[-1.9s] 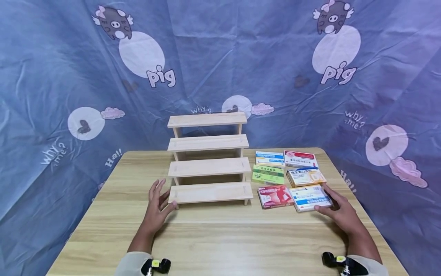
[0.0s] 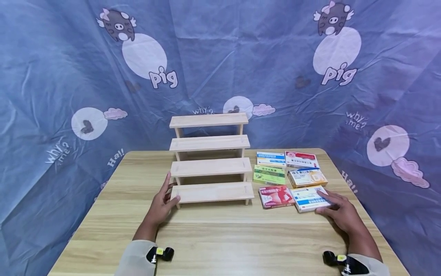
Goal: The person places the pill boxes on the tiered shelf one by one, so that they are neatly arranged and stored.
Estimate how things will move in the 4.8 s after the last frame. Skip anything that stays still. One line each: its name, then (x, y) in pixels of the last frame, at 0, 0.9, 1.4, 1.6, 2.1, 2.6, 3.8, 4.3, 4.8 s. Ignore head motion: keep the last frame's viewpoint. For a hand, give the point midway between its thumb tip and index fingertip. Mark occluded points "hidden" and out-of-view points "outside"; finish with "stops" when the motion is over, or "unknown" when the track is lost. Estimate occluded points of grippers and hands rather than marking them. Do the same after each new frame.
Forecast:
white pill box with blue stripe: (311, 199) (313, 197) (315, 190) (311, 185) (301, 167) (285, 141) (239, 109) (209, 106) (195, 116)
right hand: (327, 200) (330, 198) (331, 194) (328, 188) (317, 171) (301, 145) (251, 113) (220, 109) (203, 116)

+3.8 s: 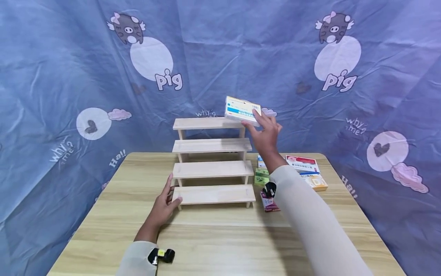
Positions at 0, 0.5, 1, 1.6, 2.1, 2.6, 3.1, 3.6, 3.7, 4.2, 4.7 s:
white pill box with blue stripe: (243, 111) (214, 108) (199, 118) stops
right hand: (254, 116) (224, 111) (208, 118) (206, 120) (211, 120) (221, 123) (236, 127) (253, 135) (254, 138) (275, 148) (299, 154)

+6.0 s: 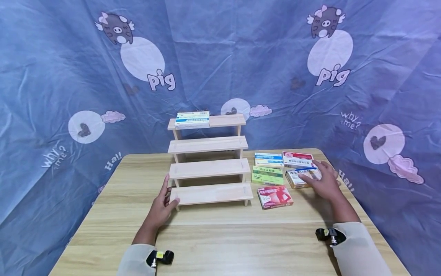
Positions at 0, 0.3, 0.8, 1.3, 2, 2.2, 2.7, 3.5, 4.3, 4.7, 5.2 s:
orange and white pill box: (305, 178) (305, 178) (305, 178) (306, 178) (305, 178) (305, 178) (305, 178) (307, 172) (306, 160) (304, 154) (295, 141)
right hand: (315, 168) (320, 171) (320, 177) (320, 179) (321, 178) (322, 178) (321, 178) (325, 174) (323, 163) (320, 157) (311, 142)

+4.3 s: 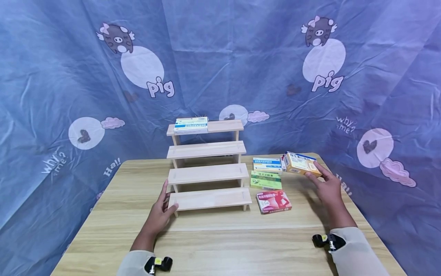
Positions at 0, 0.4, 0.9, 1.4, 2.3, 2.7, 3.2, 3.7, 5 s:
orange and white pill box: (302, 164) (300, 158) (292, 145) (280, 133) (269, 112) (263, 104) (249, 107) (236, 115) (226, 123)
right hand: (320, 167) (317, 161) (308, 146) (297, 133) (286, 113) (279, 106) (263, 109) (250, 116) (240, 121)

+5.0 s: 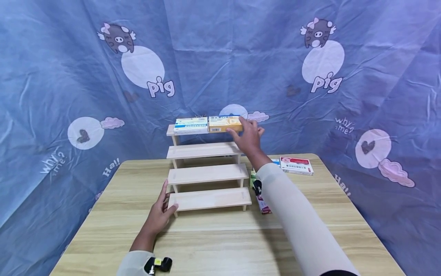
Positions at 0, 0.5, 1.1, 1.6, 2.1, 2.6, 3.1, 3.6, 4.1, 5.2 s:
right hand: (239, 122) (244, 123) (260, 128) (275, 137) (290, 145) (297, 151) (308, 158) (311, 164) (312, 168) (311, 170)

